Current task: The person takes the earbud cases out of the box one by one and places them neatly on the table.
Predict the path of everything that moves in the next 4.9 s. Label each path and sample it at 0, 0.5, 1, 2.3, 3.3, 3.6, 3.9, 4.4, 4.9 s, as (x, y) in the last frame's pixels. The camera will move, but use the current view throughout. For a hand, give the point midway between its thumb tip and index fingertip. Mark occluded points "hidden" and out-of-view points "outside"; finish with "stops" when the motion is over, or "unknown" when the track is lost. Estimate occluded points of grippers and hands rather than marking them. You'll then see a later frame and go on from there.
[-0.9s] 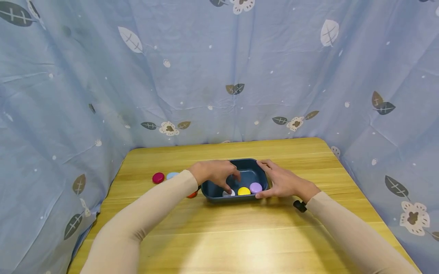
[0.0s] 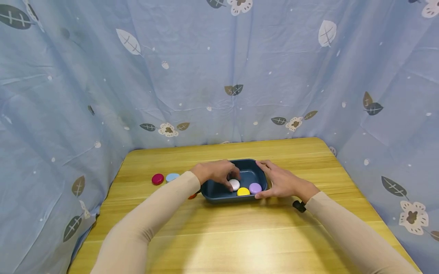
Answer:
white round earbud case: (235, 185) (235, 183) (233, 180) (189, 180) (168, 192) stops
left hand: (235, 186) (235, 186) (233, 182) (190, 183) (171, 192) (169, 192) (170, 192) (170, 192) (178, 185)

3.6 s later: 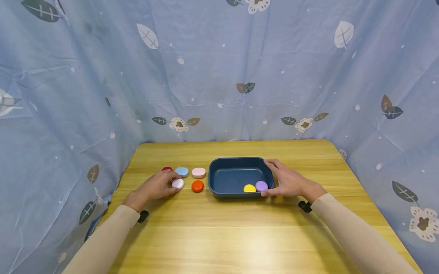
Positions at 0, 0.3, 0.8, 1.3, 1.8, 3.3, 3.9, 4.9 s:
yellow round earbud case: (250, 189) (250, 189) (250, 189) (250, 189) (250, 189) (250, 189) (248, 188) (232, 173)
left hand: (178, 185) (179, 186) (179, 185) (187, 178) (209, 173) (246, 190) (247, 191) (231, 176)

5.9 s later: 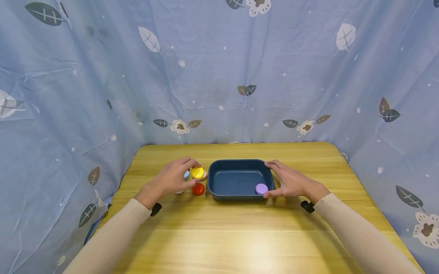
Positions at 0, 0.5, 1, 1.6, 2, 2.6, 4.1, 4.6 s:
yellow round earbud case: (198, 173) (183, 178) (167, 185) (164, 188) stops
left hand: (196, 175) (183, 180) (167, 187) (163, 190) (164, 190) (167, 180) (244, 176) (255, 184)

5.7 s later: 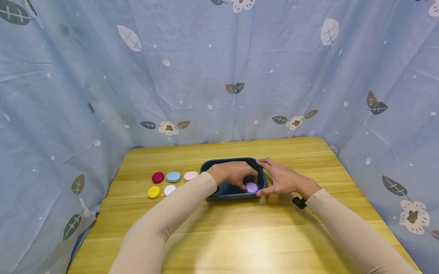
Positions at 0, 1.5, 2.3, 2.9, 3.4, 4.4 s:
purple round earbud case: (252, 187) (228, 171) (209, 176) (190, 187) (188, 202) (188, 207)
left hand: (250, 188) (227, 173) (208, 179) (188, 190) (187, 203) (187, 209)

